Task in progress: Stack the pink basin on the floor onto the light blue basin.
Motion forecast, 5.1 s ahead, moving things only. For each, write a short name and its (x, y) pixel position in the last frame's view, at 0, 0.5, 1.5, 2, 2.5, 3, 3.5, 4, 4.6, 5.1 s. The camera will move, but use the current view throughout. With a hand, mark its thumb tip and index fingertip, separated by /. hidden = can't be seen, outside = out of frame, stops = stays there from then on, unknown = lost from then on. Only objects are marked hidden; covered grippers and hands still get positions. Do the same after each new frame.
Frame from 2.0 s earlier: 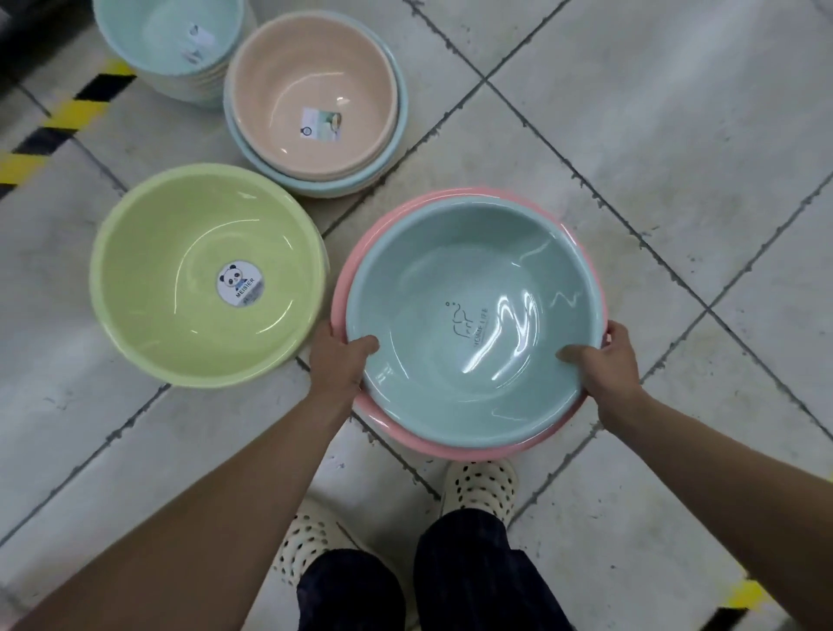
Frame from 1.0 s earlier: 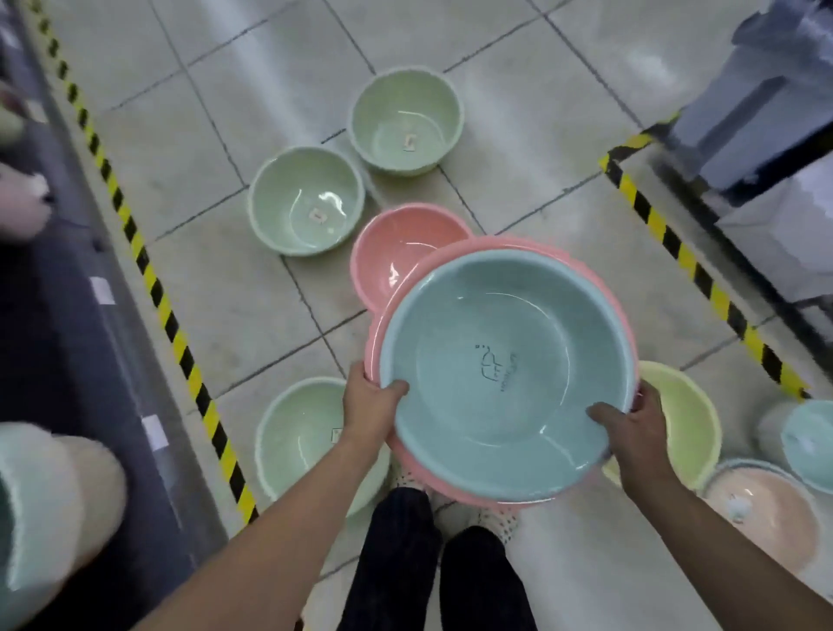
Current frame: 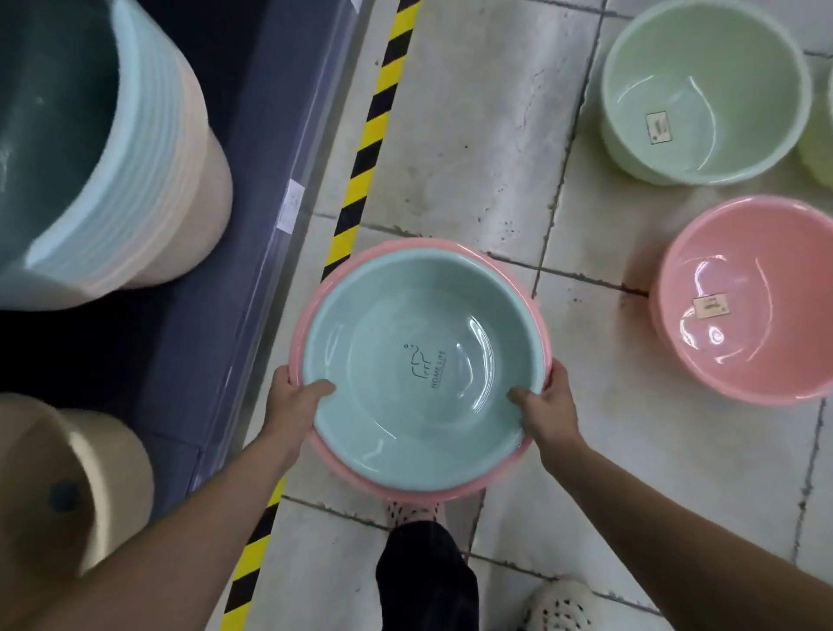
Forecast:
large light blue and pink nested basins: (422, 370) (419, 366) outside outside (828, 278) outside outside outside (772, 15) outside
left hand: (333, 387)/(314, 369) (354, 390)/(338, 365) outside/(796, 172) (768, 237)/(740, 216) (711, 266)/(694, 236) (794, 178)/(772, 150) outside outside (669, 21)/(659, 9) outside
right hand: (512, 391)/(536, 359) (481, 382)/(505, 356) outside outside outside outside outside outside (787, 100)/(793, 121) outside

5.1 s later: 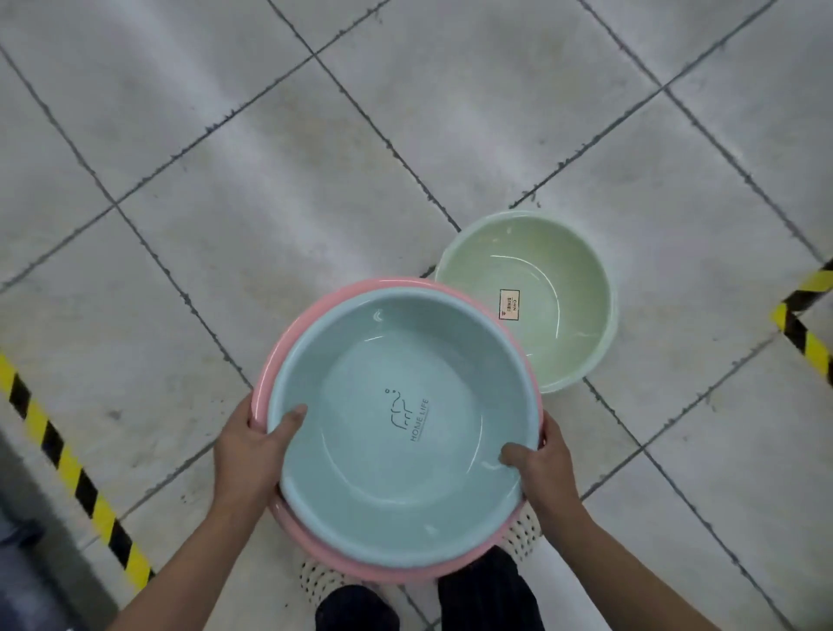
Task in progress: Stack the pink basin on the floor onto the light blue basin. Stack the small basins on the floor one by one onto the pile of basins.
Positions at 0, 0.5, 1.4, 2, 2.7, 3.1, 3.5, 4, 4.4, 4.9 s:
large light blue and pink nested basins: (401, 428) (539, 310) (529, 334) outside (767, 532) (751, 519) (742, 496) stops
left hand: (304, 407)/(288, 396) (464, 279)/(454, 255) (505, 305)/(497, 292) outside outside outside outside outside outside outside
right hand: (504, 462)/(511, 414) (662, 349)/(684, 319) (642, 376)/(659, 354) outside outside outside outside outside outside outside

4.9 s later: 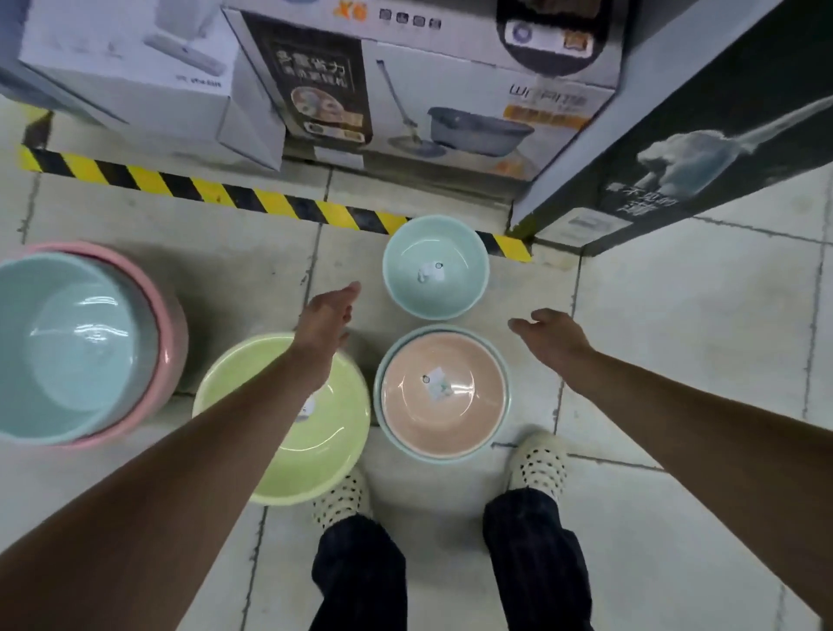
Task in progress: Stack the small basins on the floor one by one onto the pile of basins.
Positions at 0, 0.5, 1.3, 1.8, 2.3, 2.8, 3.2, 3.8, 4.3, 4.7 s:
peach and light blue nested basins: (442, 393) (442, 393) (442, 393) (442, 393) (442, 393) (443, 389) (389, 403) (264, 431) (264, 424) (267, 422)
small light blue basin stack: (436, 267) (435, 265) (446, 364) (451, 397) (448, 396) (448, 396) (397, 409) (263, 430) (266, 428) (270, 424)
left hand: (364, 284)/(358, 303) (407, 293)/(404, 280) (399, 395)/(390, 383) (408, 422)/(397, 416) (410, 423)/(381, 396) (412, 416)/(395, 410) (334, 431)/(325, 422) (213, 469)/(215, 461) (230, 464)/(211, 465) (226, 453)/(212, 452)
right hand: (509, 315)/(529, 311) (464, 290)/(470, 271) (487, 379)/(486, 351) (493, 417)/(493, 397) (483, 406)/(506, 355) (487, 408)/(492, 374) (452, 418)/(449, 372) (307, 424)/(316, 397) (297, 410)/(322, 378) (300, 412)/(321, 350)

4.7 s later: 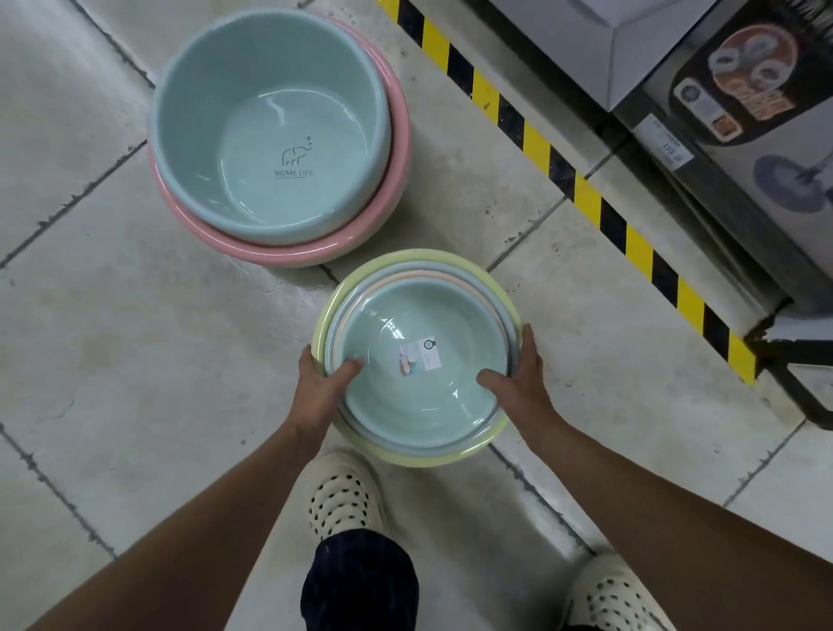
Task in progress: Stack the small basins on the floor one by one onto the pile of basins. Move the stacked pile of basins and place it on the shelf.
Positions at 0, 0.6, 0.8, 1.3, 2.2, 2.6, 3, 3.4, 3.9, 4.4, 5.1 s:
large light blue and pink nested basins: (276, 135) (276, 135) (276, 135) (276, 135) (276, 135) (276, 135) (229, 74) (133, 15) hidden hidden hidden
yellow-green basin with panda sticker: (418, 358) (392, 379) (354, 350) (256, 109) (289, 150) (300, 162) (303, 167) (235, 122) hidden hidden hidden
peach and light blue nested basins: (420, 358) (347, 375) (98, 254) outside outside (204, 24) (222, 55) outside hidden hidden hidden
small light blue basin stack: (424, 362) (381, 379) (298, 327) outside (242, 74) (258, 95) (263, 103) outside hidden hidden hidden
left hand: (366, 359)/(335, 344) (275, 392)/(269, 362) (103, 340)/(122, 299) outside (158, 74)/(145, 95) (94, 53)/(143, 100) (126, 91)/(162, 109) outside unknown
right hand: (480, 375)/(523, 324) (475, 388)/(533, 305) (434, 325)/(532, 212) outside (295, 54)/(360, 20) (344, 6)/(373, 44) (352, 27)/(355, 69) outside unknown

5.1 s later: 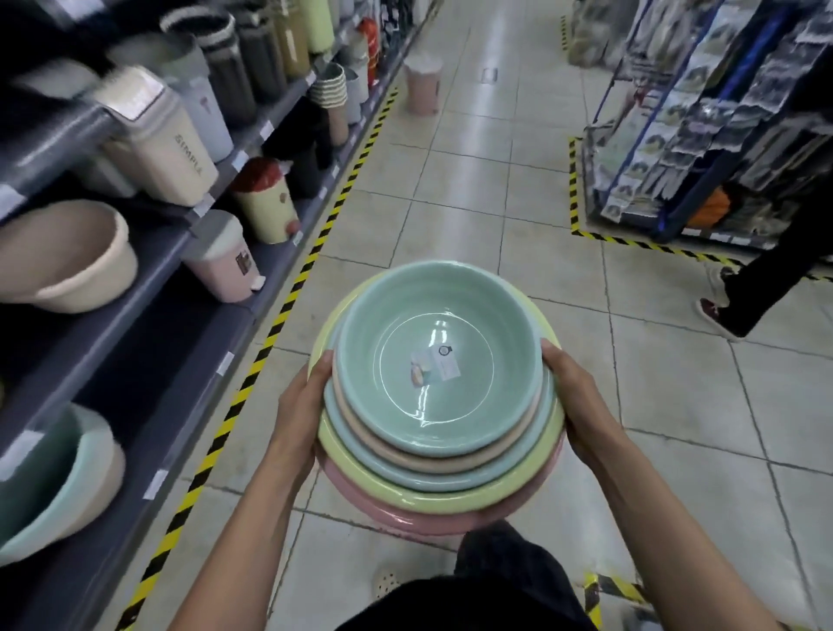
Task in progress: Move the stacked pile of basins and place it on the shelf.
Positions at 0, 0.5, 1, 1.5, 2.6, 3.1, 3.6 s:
large light blue and pink nested basins: (432, 523) (366, 310) (267, 288) (229, 337) (223, 344) (199, 344) (194, 346)
yellow-green basin with panda sticker: (437, 501) (356, 295) (259, 283) (234, 316) (211, 339) (191, 342) (182, 341)
peach and light blue nested basins: (439, 472) (344, 283) (246, 279) (227, 315) (200, 336) (180, 339) (171, 337)
small light blue basin stack: (439, 358) (284, 232) (179, 258) (183, 307) (160, 326) (145, 330) (143, 330)
left hand: (337, 352)/(350, 355) (207, 275)/(216, 283) (129, 308)/(138, 314) (146, 341)/(148, 348) (142, 360)/(150, 367) (122, 363)/(128, 369) (121, 359)/(136, 370)
right hand: (535, 339)/(516, 342) (322, 179)/(322, 199) (199, 207)/(204, 220) (204, 271)/(203, 276) (177, 303)/(184, 308) unknown

